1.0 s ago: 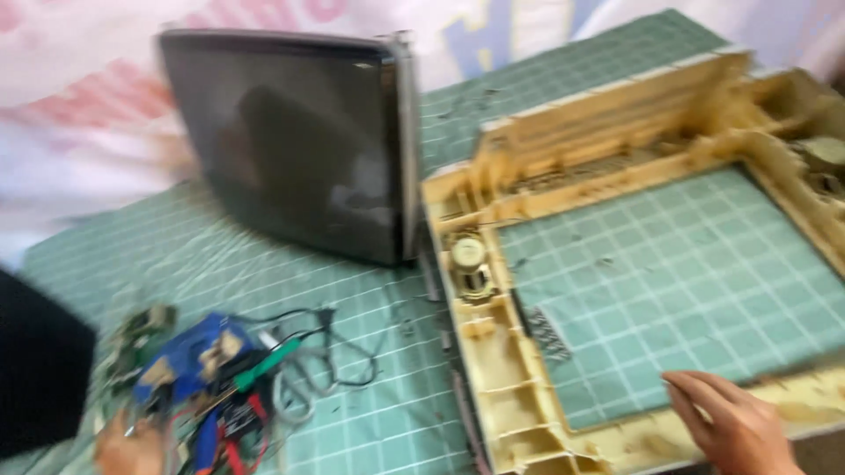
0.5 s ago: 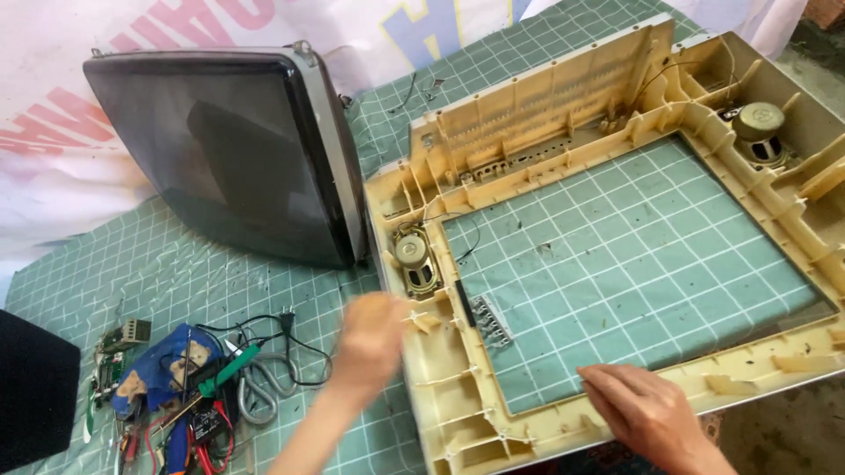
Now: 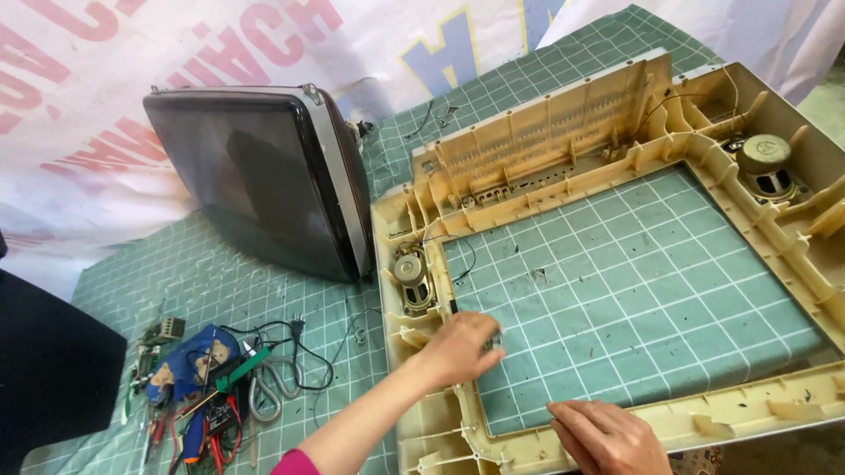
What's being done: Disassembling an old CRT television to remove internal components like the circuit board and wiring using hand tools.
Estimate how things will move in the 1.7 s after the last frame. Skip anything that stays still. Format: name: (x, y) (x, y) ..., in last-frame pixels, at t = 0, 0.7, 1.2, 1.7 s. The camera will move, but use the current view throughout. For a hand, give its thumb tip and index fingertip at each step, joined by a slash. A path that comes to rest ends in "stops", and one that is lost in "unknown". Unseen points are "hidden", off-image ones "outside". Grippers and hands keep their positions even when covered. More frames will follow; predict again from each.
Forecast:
gray plastic button strip: (492, 342) (420, 280) (369, 235) (332, 284)
thin speaker wire: (471, 253) (468, 257) (424, 264) (359, 274)
left hand: (506, 353)/(499, 338) (449, 255)/(448, 247) (388, 226)/(383, 234) (350, 268)/(347, 266)
right hand: (555, 423)/(550, 407) (553, 418)/(551, 407) (551, 412)/(549, 402) (556, 405)/(552, 403)

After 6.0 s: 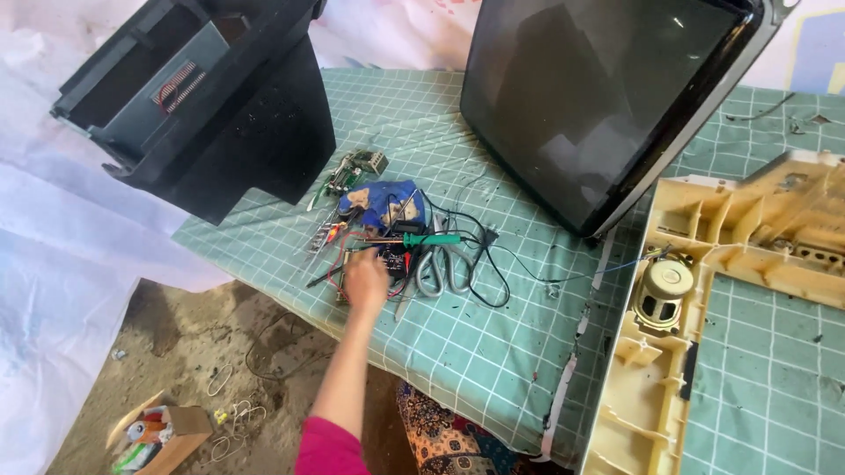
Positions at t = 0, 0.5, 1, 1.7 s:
blue and orange screwdriver: hidden (344, 249) (285, 226) (788, 448)
left hand: (383, 263)/(378, 255) (352, 256)/(340, 250) (263, 220)/(251, 225) outside/(834, 446)

